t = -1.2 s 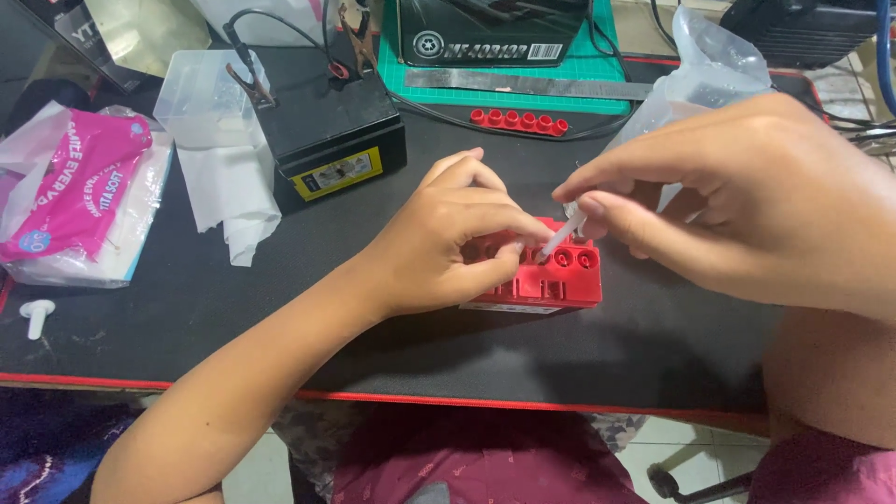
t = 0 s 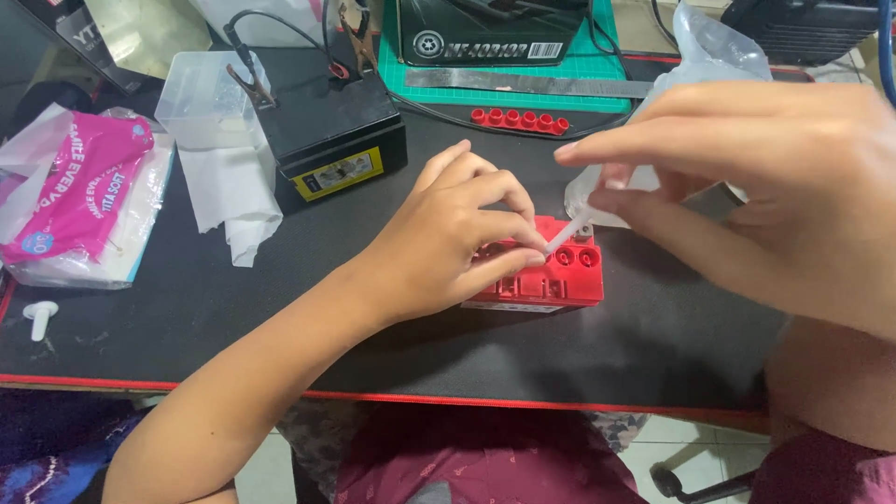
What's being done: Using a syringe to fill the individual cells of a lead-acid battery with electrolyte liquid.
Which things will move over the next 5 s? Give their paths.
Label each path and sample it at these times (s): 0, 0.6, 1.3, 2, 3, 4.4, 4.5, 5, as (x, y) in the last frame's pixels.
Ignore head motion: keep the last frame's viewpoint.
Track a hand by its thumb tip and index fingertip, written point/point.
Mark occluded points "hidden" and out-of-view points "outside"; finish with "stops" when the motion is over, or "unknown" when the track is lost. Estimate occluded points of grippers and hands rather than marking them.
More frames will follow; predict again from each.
clear plastic syringe: (574, 224) (595, 206) stops
right hand: (602, 176)/(572, 162) (693, 67)/(709, 67) (681, 72)/(705, 48) (680, 71)/(711, 71) (685, 70)/(711, 77) unknown

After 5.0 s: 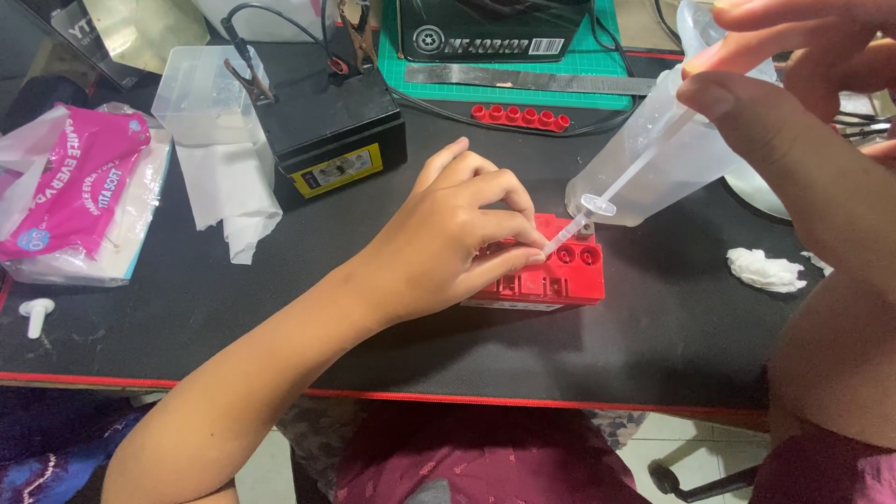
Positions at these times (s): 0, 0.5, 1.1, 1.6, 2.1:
clear plastic syringe: (596, 206) (598, 205) (597, 205) (600, 203) (736, 184)
left hand: (540, 259)/(537, 252) (542, 258)/(541, 253) (539, 258)/(538, 253) (538, 262)/(544, 254) (551, 267)/(558, 195)

